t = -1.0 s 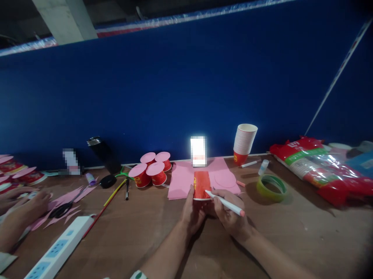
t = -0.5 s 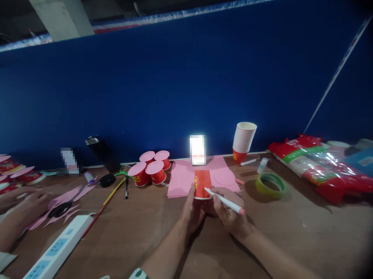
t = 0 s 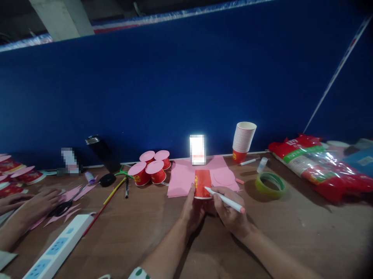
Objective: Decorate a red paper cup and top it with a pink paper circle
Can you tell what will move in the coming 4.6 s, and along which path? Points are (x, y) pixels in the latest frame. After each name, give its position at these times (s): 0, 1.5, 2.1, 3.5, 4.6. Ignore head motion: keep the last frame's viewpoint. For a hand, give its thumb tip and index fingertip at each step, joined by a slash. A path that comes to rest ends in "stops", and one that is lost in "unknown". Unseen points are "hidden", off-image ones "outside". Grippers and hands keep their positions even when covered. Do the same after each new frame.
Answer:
red paper cup: (203, 184) (204, 185) (199, 182) (210, 178) (206, 180)
white marker with pink end: (226, 200) (227, 199) (223, 193) (227, 189) (226, 189)
left hand: (195, 183)/(209, 183) (197, 183)/(212, 183) (189, 183)/(201, 180) (201, 191)/(194, 180) (204, 190)/(199, 178)
right hand: (216, 193)/(211, 192) (218, 193)/(213, 192) (217, 188)/(214, 179) (219, 183)/(219, 175) (218, 184)/(218, 176)

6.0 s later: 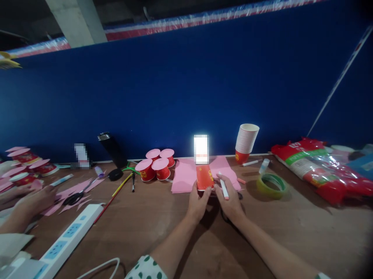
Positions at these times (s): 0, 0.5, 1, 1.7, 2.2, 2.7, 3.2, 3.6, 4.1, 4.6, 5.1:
white marker with pink end: (224, 188) (225, 189) (234, 185) (225, 197) (224, 198) (224, 197) (226, 196) (228, 193) (230, 191) (232, 190) (233, 189)
left hand: (210, 186)/(206, 179) (209, 186)/(204, 178) (211, 188)/(201, 178) (214, 191)/(202, 179) (213, 192)/(203, 180) (214, 192)/(202, 179) (214, 191)/(203, 180) (215, 192)/(205, 181) stops
right hand: (216, 185)/(217, 175) (217, 185)/(217, 175) (227, 180)/(221, 175) (217, 192)/(214, 193) (216, 192)/(214, 193) (216, 192)/(214, 193) (218, 190)/(215, 191) (220, 187)/(218, 189) (222, 185)/(219, 187) (223, 184)/(221, 185) (224, 183)/(222, 185)

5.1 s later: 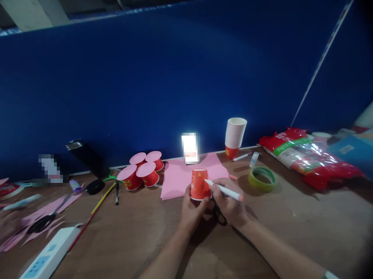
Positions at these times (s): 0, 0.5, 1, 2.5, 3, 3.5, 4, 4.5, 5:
white marker with pink end: (225, 190) (224, 190) (225, 189) (224, 190) (226, 188) (225, 188) (225, 189) (222, 192) (219, 196)
right hand: (216, 185)/(213, 186) (215, 184)/(213, 186) (215, 184)/(213, 186) (215, 185)/(212, 187) (217, 183)/(214, 185) (217, 183)/(214, 186) (216, 184)/(213, 187) (213, 187)/(210, 189) (210, 191)/(207, 192)

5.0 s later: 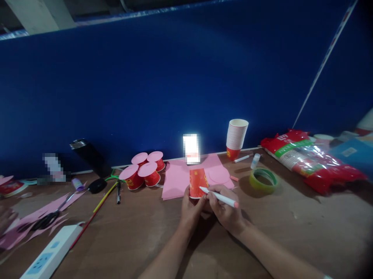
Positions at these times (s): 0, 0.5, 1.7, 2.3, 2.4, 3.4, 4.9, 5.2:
white marker with pink end: (220, 197) (220, 197) (224, 191) stops
right hand: (211, 192)/(208, 192) (210, 193)/(208, 193) (214, 187)/(212, 188) (216, 186)/(213, 187) (216, 185)/(213, 187) (217, 185)/(214, 188) (215, 188)/(212, 187) (215, 187)/(212, 186)

